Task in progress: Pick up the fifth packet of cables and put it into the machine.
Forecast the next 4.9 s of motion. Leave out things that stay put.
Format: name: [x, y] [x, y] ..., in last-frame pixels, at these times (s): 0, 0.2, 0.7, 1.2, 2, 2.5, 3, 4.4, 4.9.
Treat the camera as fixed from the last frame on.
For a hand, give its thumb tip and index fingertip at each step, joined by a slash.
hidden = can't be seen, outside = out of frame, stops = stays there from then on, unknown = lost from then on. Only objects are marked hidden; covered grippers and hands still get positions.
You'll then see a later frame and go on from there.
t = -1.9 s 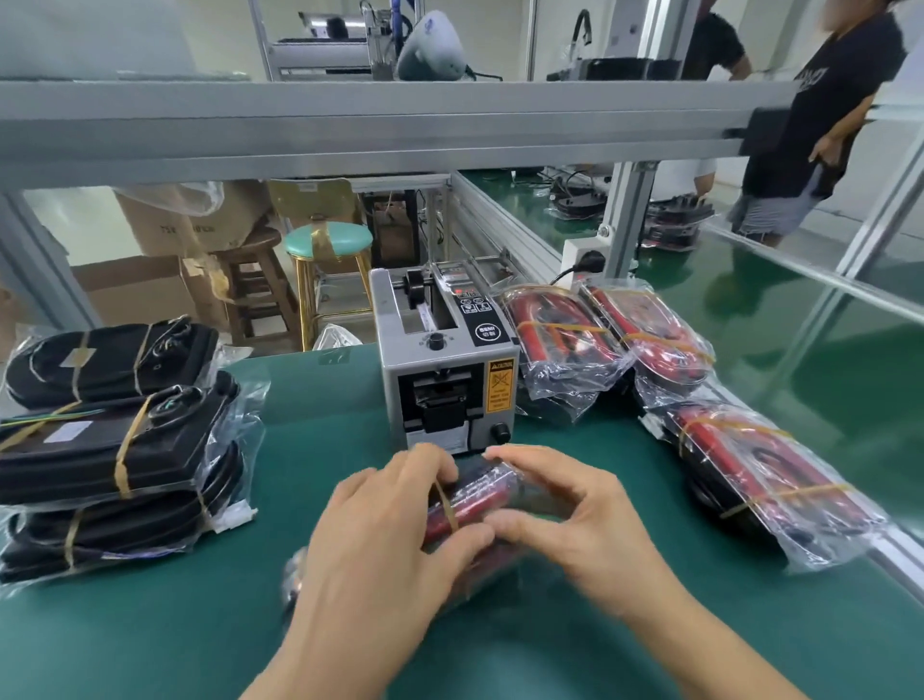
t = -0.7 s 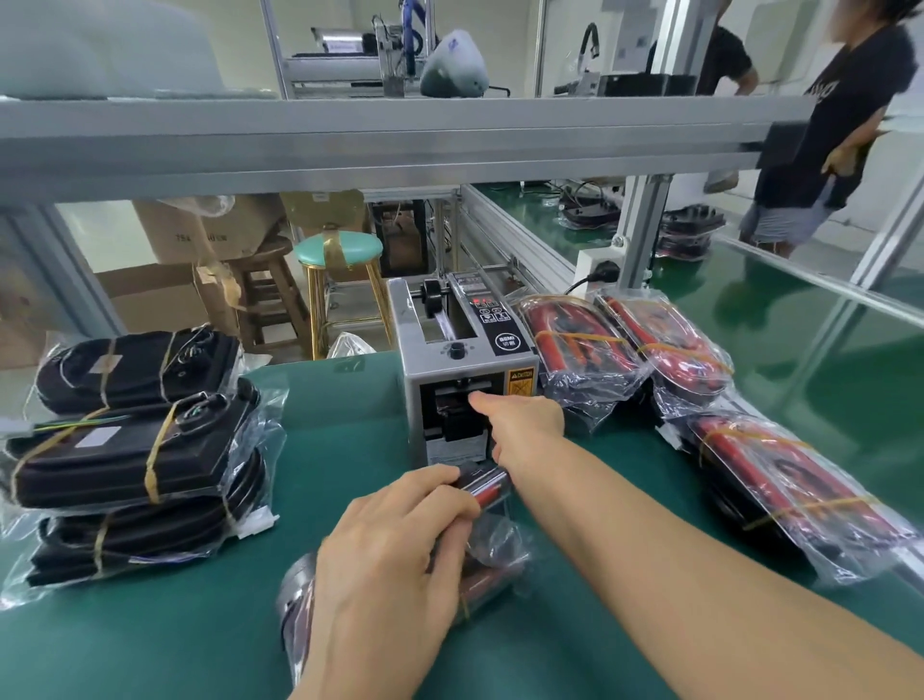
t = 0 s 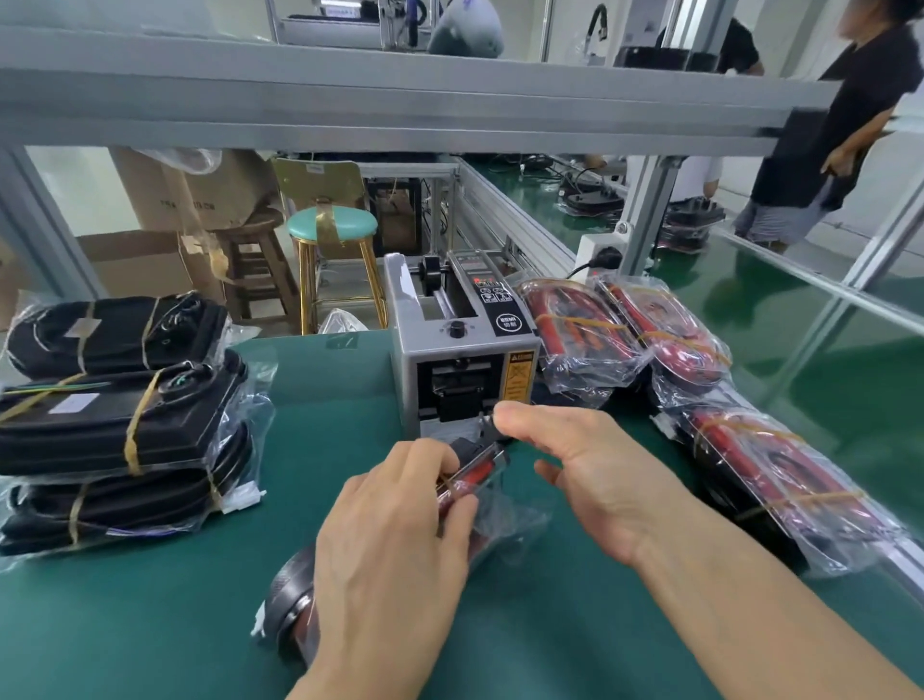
bagged red and black unit with cable: [440, 534] [443, 529] [445, 528] [450, 524] [445, 524] [449, 525] [409, 541] [327, 508] [338, 541]
left hand: [470, 518]/[454, 490] [475, 525]/[458, 475] [479, 531]/[470, 456] [478, 516]/[493, 470] [480, 518]/[473, 466] [478, 513]/[488, 488] [422, 521]/[412, 438] [311, 467]/[257, 462] [351, 500]/[308, 493]
right hand: [487, 423]/[478, 430] [476, 442]/[476, 453] [483, 453]/[486, 455] [483, 455]/[488, 461] [478, 451]/[482, 455] [506, 419]/[510, 385] [443, 574]/[428, 459] [482, 380]/[479, 379] [473, 386]/[483, 394]

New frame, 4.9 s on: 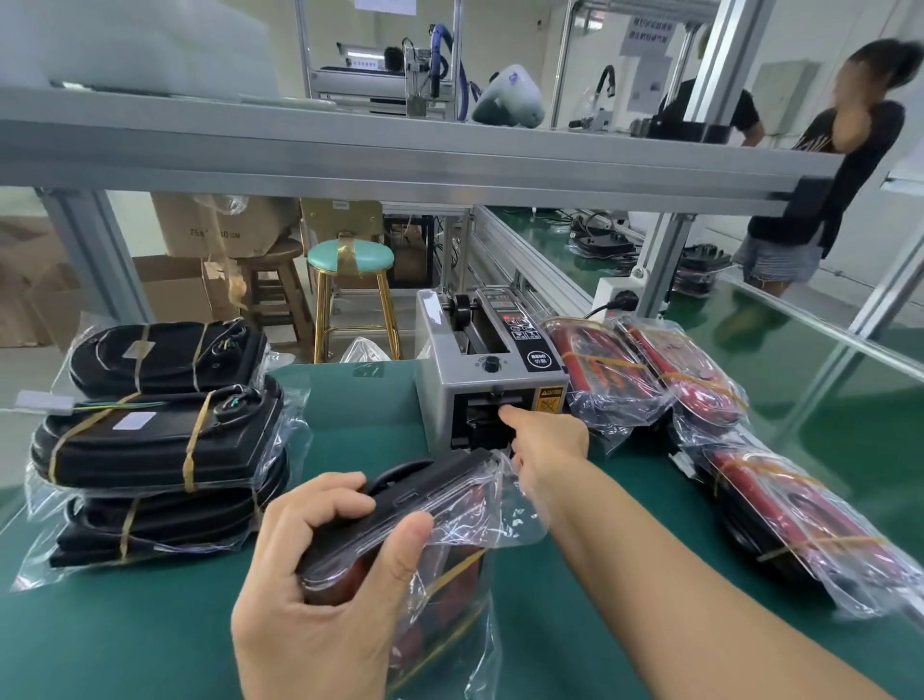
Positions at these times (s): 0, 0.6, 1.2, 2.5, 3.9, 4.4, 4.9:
bagged red and black unit with cable: [416, 556] [459, 557] [461, 557] [462, 562] [457, 558] [433, 563] [426, 579]
left hand: [429, 518]/[385, 511] [496, 550]/[446, 516] [509, 532]/[460, 489] [514, 532]/[493, 524] [436, 653]/[429, 660] [391, 585]/[374, 503] [414, 623]/[380, 547]
right hand: [504, 418]/[514, 427] [542, 400]/[527, 404] [492, 510]/[464, 509] [488, 496]/[500, 448] [489, 590]/[476, 498] [529, 428]/[514, 439] [492, 410]/[510, 419]

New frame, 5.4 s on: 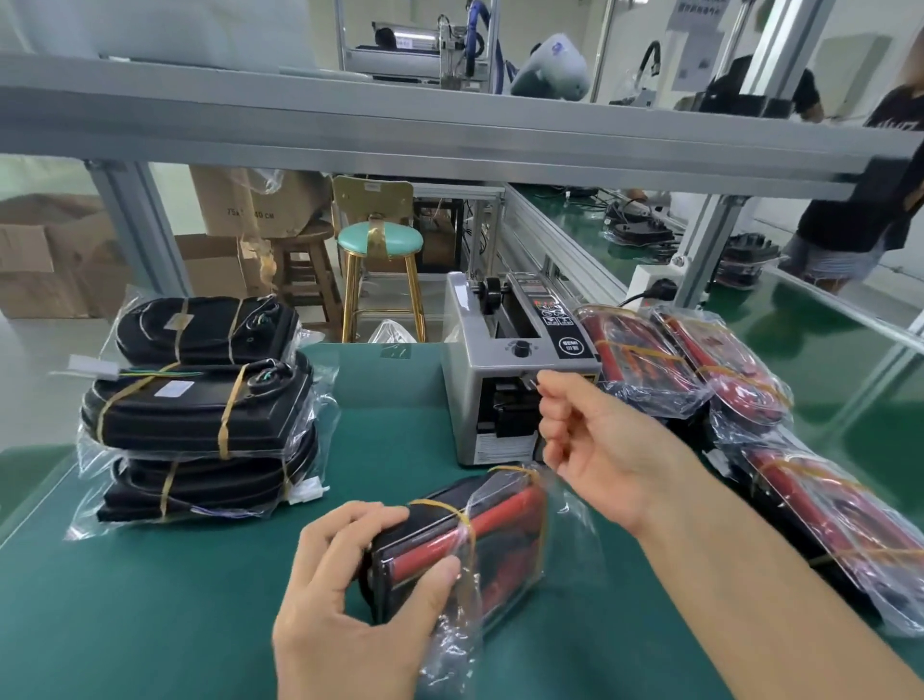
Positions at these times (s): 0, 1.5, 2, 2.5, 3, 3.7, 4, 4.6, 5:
bagged red and black unit with cable: [462, 556] [432, 594] [428, 591] [436, 595] [449, 589] [460, 601] [456, 605] [523, 583] [531, 591]
left hand: [474, 585]/[434, 510] [475, 610]/[399, 585] [486, 605]/[401, 587] [483, 592]/[423, 592] [467, 614]/[451, 589] [495, 597]/[456, 591] [444, 630]/[427, 581] [560, 628]/[528, 540] [548, 639]/[533, 604]
right hand: [528, 378]/[539, 387] [427, 582]/[423, 602] [419, 578]/[418, 595] [427, 580]/[430, 605] [433, 593]/[434, 613] [452, 581]/[453, 533] [533, 547]/[514, 459] [607, 611]/[595, 641] [562, 549]/[577, 561]

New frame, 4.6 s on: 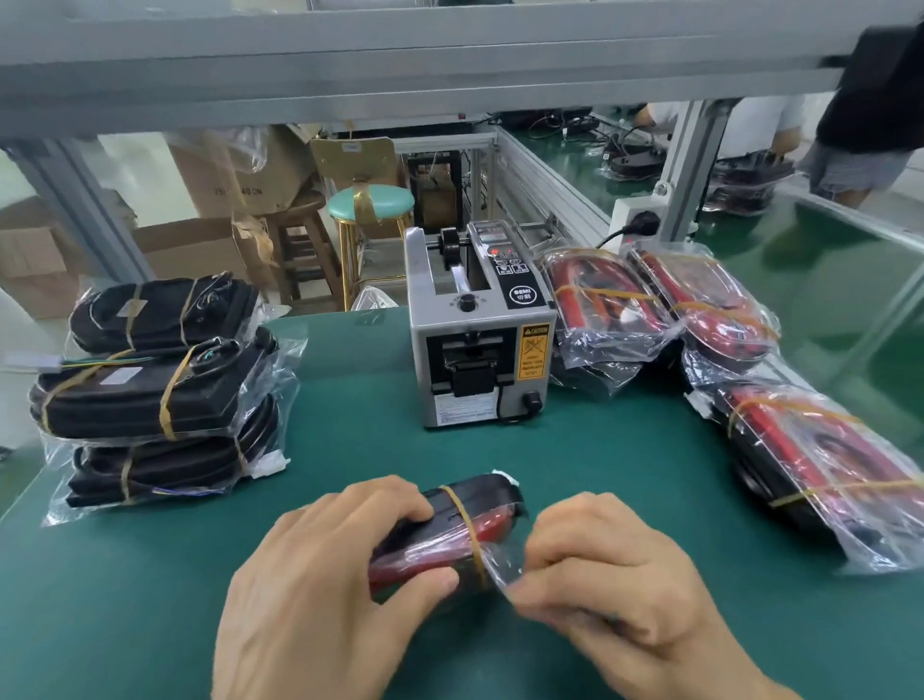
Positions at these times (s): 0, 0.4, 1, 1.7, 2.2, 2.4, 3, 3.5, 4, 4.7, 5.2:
bagged red and black unit with cable: [433, 546] [444, 553] [433, 547] [416, 521] [411, 530] [413, 535] [426, 535] [431, 533] [438, 533] [414, 542] [445, 505]
left hand: [467, 589]/[439, 503] [467, 599]/[448, 566] [464, 583]/[448, 583] [429, 532]/[431, 528] [399, 524]/[424, 524] [408, 528]/[425, 525] [404, 524]/[424, 526] [409, 532]/[429, 537] [406, 530]/[421, 536] [423, 587]/[457, 492] [427, 605]/[374, 449]
right hand: [516, 570]/[514, 598] [474, 509]/[493, 521] [447, 487]/[477, 469] [489, 357]/[484, 352] [480, 349]/[489, 356] [477, 356]/[498, 363] [439, 464]/[440, 486] [436, 474]/[438, 498] [450, 492]/[461, 503] [459, 514]/[472, 461] [403, 678]/[588, 334]

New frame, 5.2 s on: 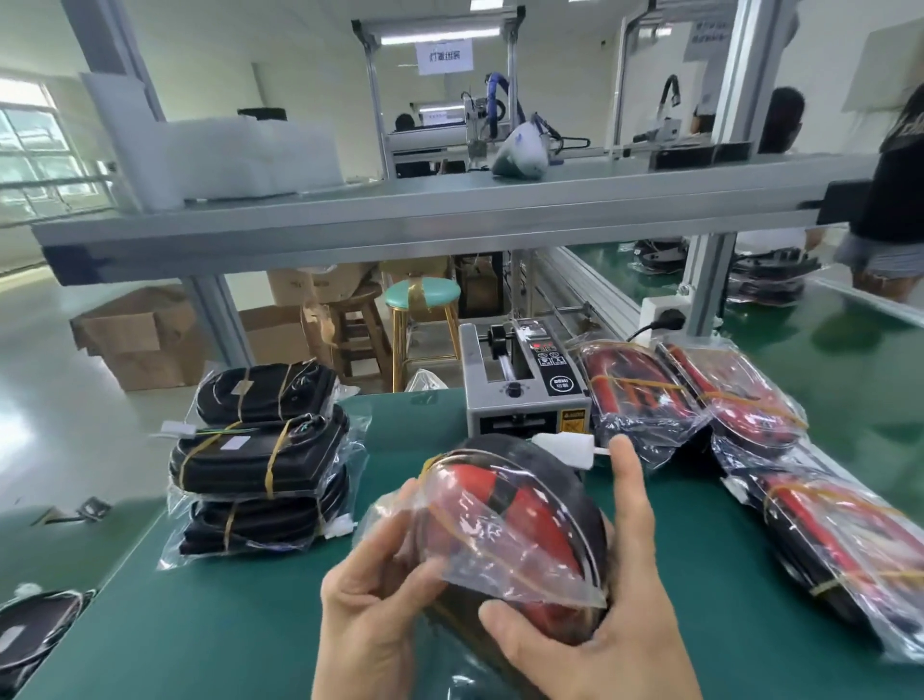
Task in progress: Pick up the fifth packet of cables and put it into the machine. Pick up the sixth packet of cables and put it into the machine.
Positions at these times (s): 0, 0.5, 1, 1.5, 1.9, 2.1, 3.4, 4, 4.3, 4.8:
bagged red and black unit with cable: [505, 548] [504, 578] [491, 500] [484, 573] [360, 603] [297, 611] [219, 613] stops
bagged red and black unit with cable: [845, 556] [845, 556] [845, 556] [845, 556] hidden hidden [874, 555] [715, 560] [580, 512] [548, 543]
left hand: [494, 623]/[449, 505] [422, 470]/[463, 469] [508, 650]/[509, 596] [427, 589]/[368, 496] [326, 678]/[329, 572] [207, 654]/[255, 586] [632, 624]/[651, 582] [695, 542]/[651, 454] [566, 500]/[548, 405] [537, 526]/[524, 445]
right hand: [481, 664]/[608, 422] [535, 471]/[499, 490] [544, 429]/[530, 424] [546, 529]/[529, 485] [479, 537]/[449, 559] [413, 546]/[364, 562] [834, 523]/[873, 537] [712, 602]/[691, 531] [578, 533]/[589, 463] [578, 532]/[574, 539]

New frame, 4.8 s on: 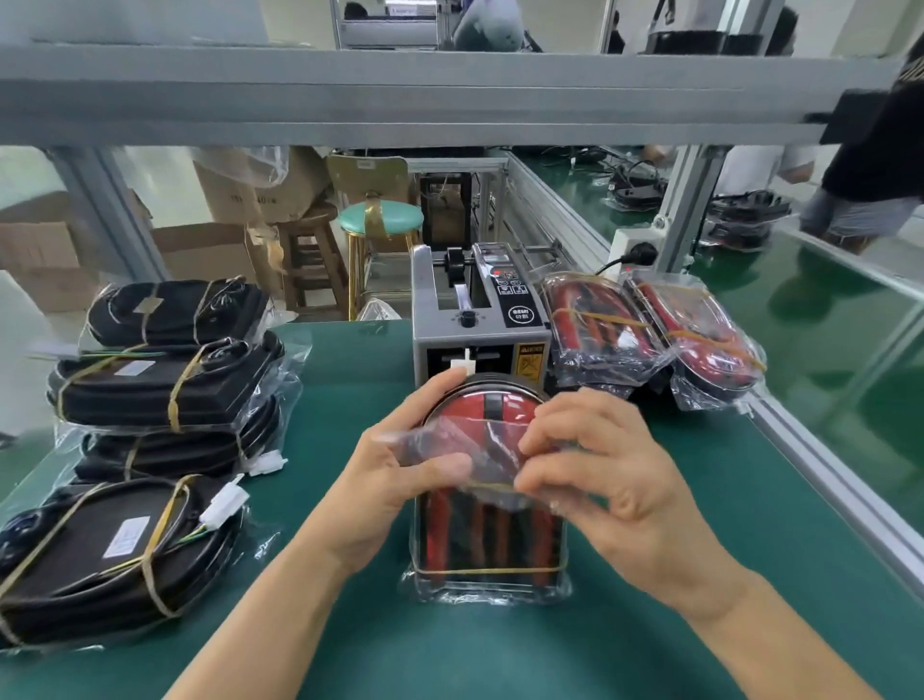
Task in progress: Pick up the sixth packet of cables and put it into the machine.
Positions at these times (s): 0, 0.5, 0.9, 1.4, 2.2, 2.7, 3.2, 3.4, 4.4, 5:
bagged red and black unit with cable: [488, 491] [458, 480] [371, 479] [343, 484] [374, 471] [374, 470] [376, 469] [375, 470] [386, 471] [359, 486]
left hand: [480, 469]/[472, 380] [461, 477]/[436, 379] [392, 495]/[352, 390] [397, 498]/[356, 391] [429, 514]/[365, 399] [428, 514]/[378, 399] [430, 516]/[391, 404] [430, 515]/[392, 402] [432, 509]/[405, 425] [393, 518]/[368, 406]
right hand: [524, 477]/[519, 483] [557, 509]/[513, 467] [485, 384]/[485, 379] [478, 370]/[488, 379] [398, 403]/[394, 420] [390, 406]/[382, 408] [389, 411]/[388, 422] [391, 412]/[385, 421] [428, 410]/[435, 374] [412, 511]/[408, 429]

